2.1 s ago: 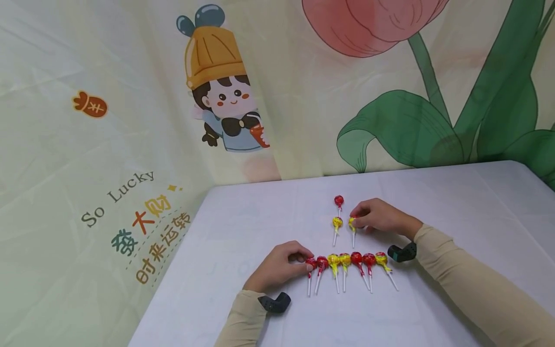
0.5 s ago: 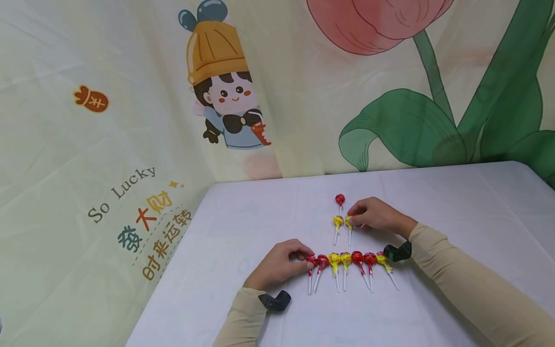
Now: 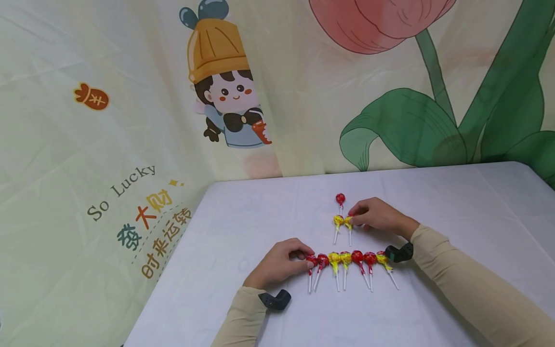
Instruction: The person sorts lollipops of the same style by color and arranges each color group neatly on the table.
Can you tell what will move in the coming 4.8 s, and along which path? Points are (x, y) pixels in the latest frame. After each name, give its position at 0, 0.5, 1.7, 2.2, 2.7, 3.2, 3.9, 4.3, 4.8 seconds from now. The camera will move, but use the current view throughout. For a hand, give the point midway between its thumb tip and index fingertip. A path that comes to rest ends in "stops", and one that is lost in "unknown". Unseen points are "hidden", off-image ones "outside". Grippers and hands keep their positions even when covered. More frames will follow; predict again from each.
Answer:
red lollipop: (311, 264) (311, 263) (309, 262) (308, 259) (306, 252) (305, 249) (304, 245) (304, 242) (306, 236)
left hand: (299, 258) (298, 258) (297, 255) (296, 251) (293, 245) (294, 241) (291, 238) (291, 234) (293, 229)
right hand: (333, 218) (336, 217) (346, 216) (354, 225) (360, 236) (366, 246) (366, 254) stops

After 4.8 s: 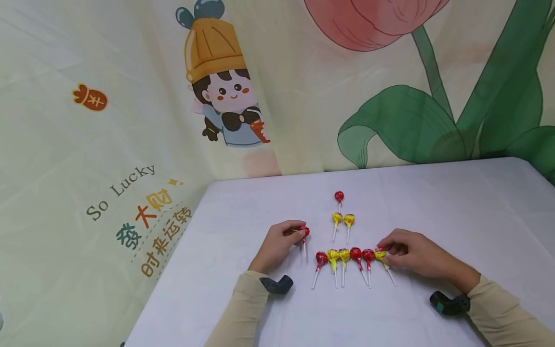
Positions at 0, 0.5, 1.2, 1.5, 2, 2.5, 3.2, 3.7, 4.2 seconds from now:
red lollipop: (304, 234) (311, 229) (316, 223) (316, 220) (318, 218) (318, 214) (321, 211) (322, 208) (322, 206)
left hand: (291, 227) (297, 221) (303, 215) (302, 213) (305, 210) (305, 207) (307, 203) (308, 200) (309, 199)

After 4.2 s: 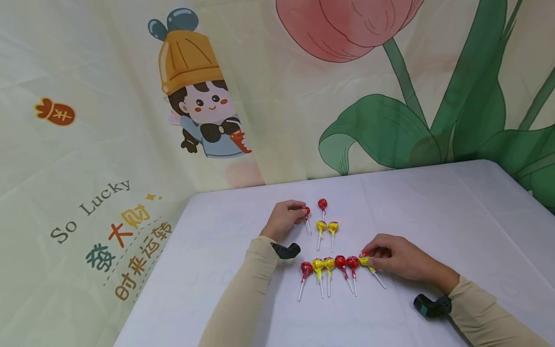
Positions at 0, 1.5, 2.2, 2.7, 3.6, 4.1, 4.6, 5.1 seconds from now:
red lollipop: (306, 214) (312, 207) stops
yellow lollipop: (366, 263) (366, 263) (366, 263) (366, 263) (367, 261) (369, 260) (369, 255) (367, 244)
left hand: (293, 207) (299, 200) (300, 199) (300, 199) (293, 208) (289, 223) (290, 231) (290, 239)
right hand: (349, 256) (348, 255) (348, 255) (348, 255) (350, 255) (350, 255) (350, 250) (348, 240)

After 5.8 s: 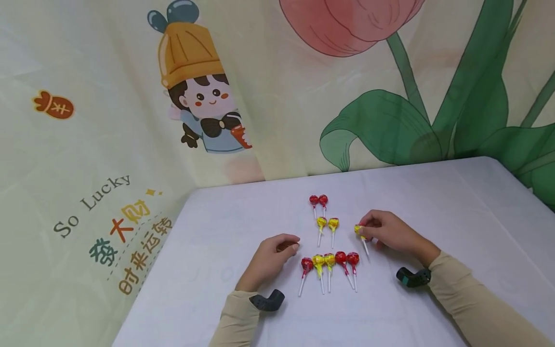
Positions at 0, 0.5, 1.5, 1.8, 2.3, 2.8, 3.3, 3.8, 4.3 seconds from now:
yellow lollipop: (360, 231) (354, 226) (346, 225) stops
left hand: (285, 242) (290, 249) (292, 257) stops
right hand: (342, 228) (337, 222) (329, 221) (328, 221) (326, 220) (326, 219) (327, 219) stops

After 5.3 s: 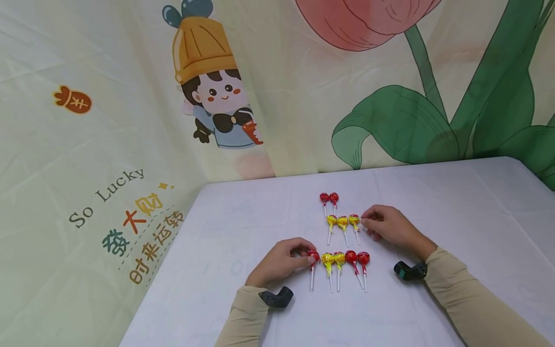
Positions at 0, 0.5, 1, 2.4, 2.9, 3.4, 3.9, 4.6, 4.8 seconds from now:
red lollipop: (314, 259) (313, 256) (312, 255) (311, 246) (309, 231) (316, 222) (313, 217) (312, 210) (310, 208)
left hand: (300, 253) (299, 250) (300, 249) (298, 240) (296, 225) (301, 216) (300, 211) (298, 204) (297, 202)
right hand: (345, 220) (346, 225) (348, 235) (346, 254) stops

